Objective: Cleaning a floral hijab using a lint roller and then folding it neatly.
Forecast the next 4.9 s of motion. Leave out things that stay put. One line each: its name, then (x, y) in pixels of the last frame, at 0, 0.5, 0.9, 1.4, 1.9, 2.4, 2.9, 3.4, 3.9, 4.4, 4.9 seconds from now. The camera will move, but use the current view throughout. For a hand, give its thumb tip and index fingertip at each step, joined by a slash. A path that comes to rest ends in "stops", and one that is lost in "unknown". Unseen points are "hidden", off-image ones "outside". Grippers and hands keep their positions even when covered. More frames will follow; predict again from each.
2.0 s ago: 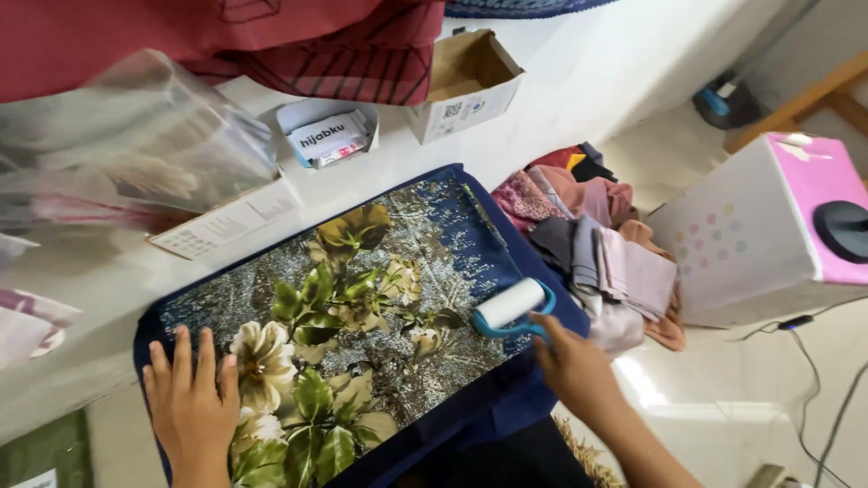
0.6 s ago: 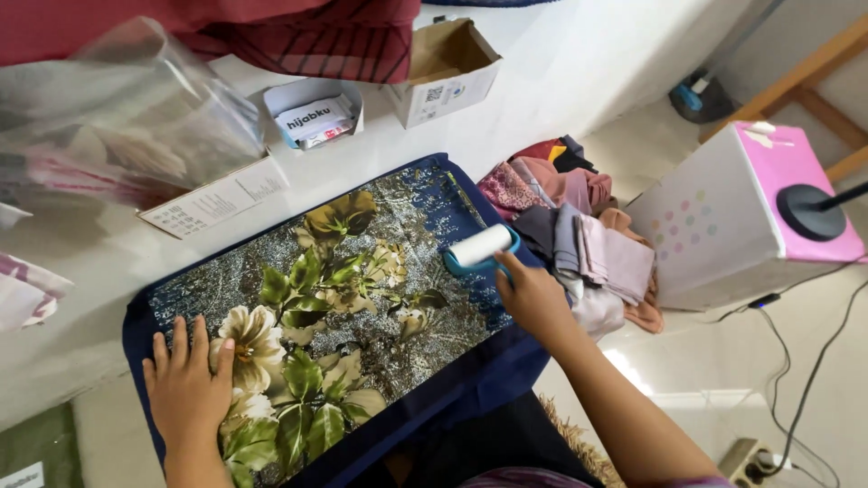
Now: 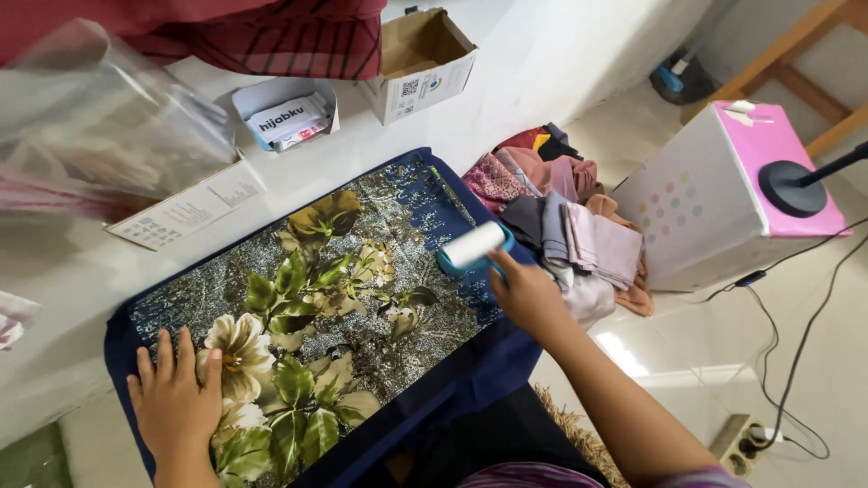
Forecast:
blue lint roller: (481, 258) (530, 328) (539, 309) (443, 43) (446, 69) stops
navy floral hijab: (320, 314) (320, 314) (320, 314) (320, 314) (320, 314) (320, 314) (338, 323) (333, 312) (331, 315) (333, 319) (379, 379)
left hand: (217, 354)/(183, 334) (219, 363)/(185, 341) (218, 361)/(183, 343) (219, 360)/(183, 339) (192, 374)/(163, 354) outside outside outside outside outside outside/(178, 486)
right hand: (495, 279)/(496, 254) (551, 359)/(547, 327) (570, 337)/(559, 314) (470, 44)/(457, 30) (510, 72)/(490, 72) (551, 319)/(540, 313) (545, 312)/(534, 305) (528, 262)/(524, 269) (515, 268)/(512, 278) (540, 293)/(542, 290) (540, 256)/(535, 250)

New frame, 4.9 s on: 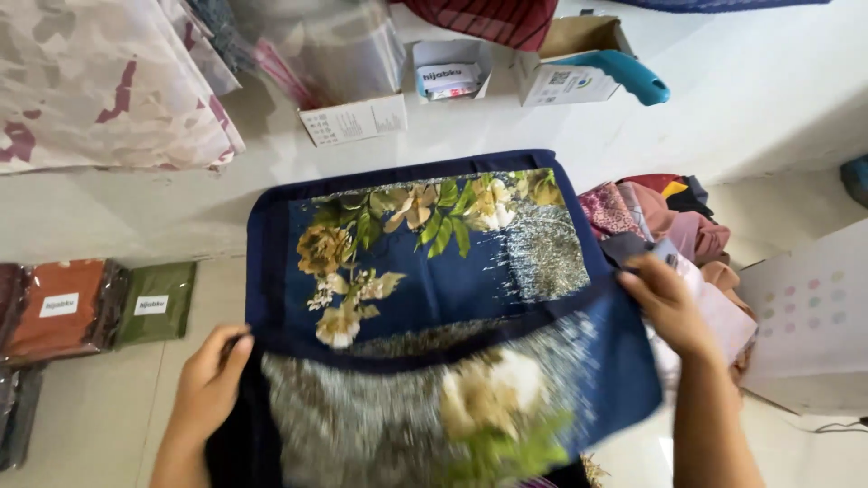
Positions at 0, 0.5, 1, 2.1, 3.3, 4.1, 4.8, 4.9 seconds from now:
navy floral hijab: (434, 325) (425, 310) (429, 280) (433, 275) (427, 288) (422, 236) (410, 168) (414, 165)
left hand: (248, 350)/(253, 341) (263, 212)/(260, 212) (266, 201)/(258, 204) (277, 227)/(274, 225) (258, 213)/(250, 208) outside outside outside
right hand: (628, 279)/(624, 272) (560, 179)/(567, 176) (534, 170)/(539, 167) (536, 172)/(545, 162) (544, 171)/(546, 161) (774, 6)/outside outside outside

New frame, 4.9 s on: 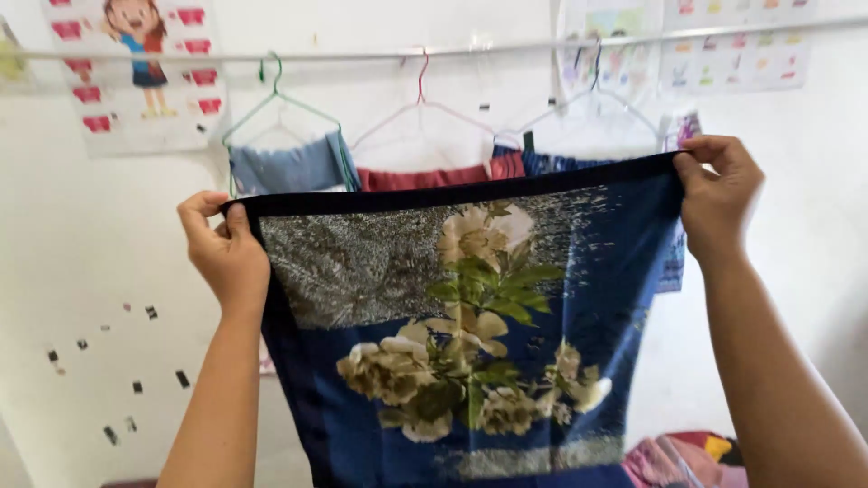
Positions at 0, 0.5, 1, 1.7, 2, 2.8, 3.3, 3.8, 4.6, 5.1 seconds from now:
navy floral hijab: (464, 328) (462, 325) (469, 417) (480, 454) (481, 459) (484, 466) (482, 461) (483, 467) (499, 477) (487, 482)
left hand: (235, 213)/(221, 197) (236, 186)/(225, 178) (294, 310)/(293, 315) (346, 355)/(341, 359) (352, 359)/(340, 351) (376, 388)/(360, 373) (394, 434)/(387, 402) outside/(399, 447) outside outside
right hand: (680, 160)/(684, 150) (649, 137)/(652, 117) (620, 263)/(618, 254) (587, 322)/(578, 317) (574, 325)/(571, 321) (566, 357)/(578, 340) (560, 412)/(558, 380) (565, 484)/(560, 435) outside outside

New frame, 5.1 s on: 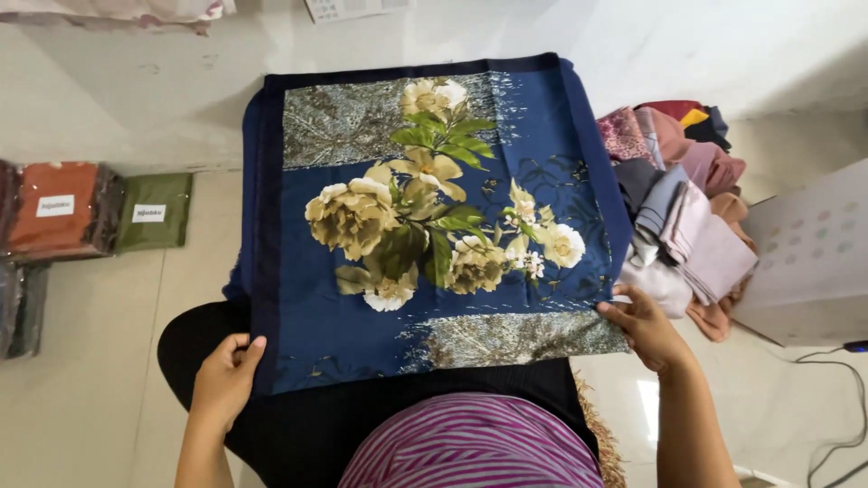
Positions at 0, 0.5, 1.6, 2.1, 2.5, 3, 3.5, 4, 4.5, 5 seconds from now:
blue lint roller: outside outside (336, 196) (432, 183) (591, 184) (335, 180) (538, 146) (380, 148) (475, 130) (429, 125)
left hand: (260, 341)/(262, 345) (266, 314)/(252, 306) (301, 248)/(273, 225) (305, 252)/(271, 228) (307, 252)/(272, 228) (297, 160)/(285, 142) (302, 168)/(288, 146) (295, 166)/(283, 144) (296, 166)/(284, 145) (313, 132)/(291, 109)
right hand: (602, 310)/(599, 294) (684, 200)/(688, 201) (371, 199)/(369, 181) (466, 183)/(462, 176) (626, 182)/(624, 167) (346, 158)/(378, 166) (562, 124)/(572, 140) (404, 130)/(430, 147) (499, 116)/(517, 129) (458, 112)/(476, 117)

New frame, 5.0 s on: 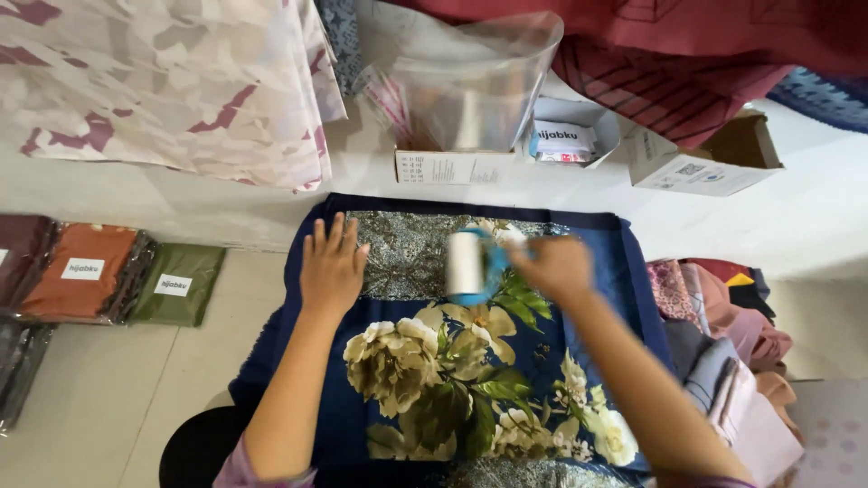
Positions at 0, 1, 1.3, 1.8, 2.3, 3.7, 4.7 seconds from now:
blue lint roller: (484, 262) (523, 239) (532, 235) (638, 253) (497, 279) (463, 299) (617, 305)
left hand: (367, 249)/(350, 222) (363, 242)/(354, 217) (366, 242)/(354, 216) (363, 239)/(351, 214) (362, 238)/(350, 216) (373, 261)/(367, 227) (377, 298)/(364, 264)
right hand: (516, 255)/(531, 257) (556, 228)/(569, 248) (565, 221)/(578, 242) (676, 245)/(684, 273) (537, 263)/(555, 264) (498, 280)/(527, 298) (670, 301)/(692, 324)

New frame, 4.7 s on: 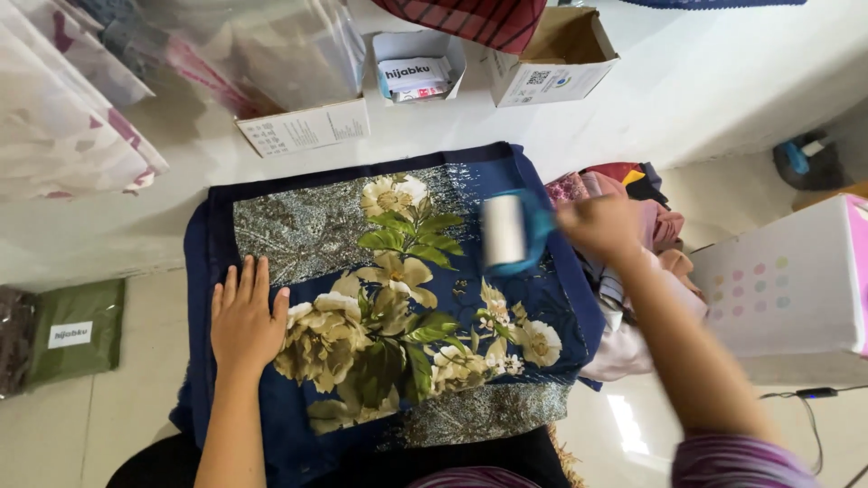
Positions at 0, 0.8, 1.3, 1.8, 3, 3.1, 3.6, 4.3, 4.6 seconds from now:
blue lint roller: (523, 229) (533, 247) (396, 316) (526, 280) (572, 51) (572, 61) (584, 57) stops
navy floral hijab: (396, 305) (396, 305) (396, 305) (396, 305) (396, 305) (396, 305) (399, 303) (394, 290) (400, 287)
left hand: (284, 291)/(261, 261) (284, 289)/(260, 258) (283, 289)/(259, 258) (284, 292)/(261, 260) (279, 292)/(255, 258) (282, 291)/(257, 257) (238, 251)/(222, 233) (211, 207)/(197, 208) (205, 212)/(194, 217)
right hand: (559, 210)/(584, 225) (556, 233)/(578, 248) (425, 294)/(460, 299) (554, 266)/(564, 277) (608, 53)/(587, 95) (599, 62)/(585, 95) (517, 165)/(519, 162) (504, 156)/(515, 154) (507, 156)/(518, 152)

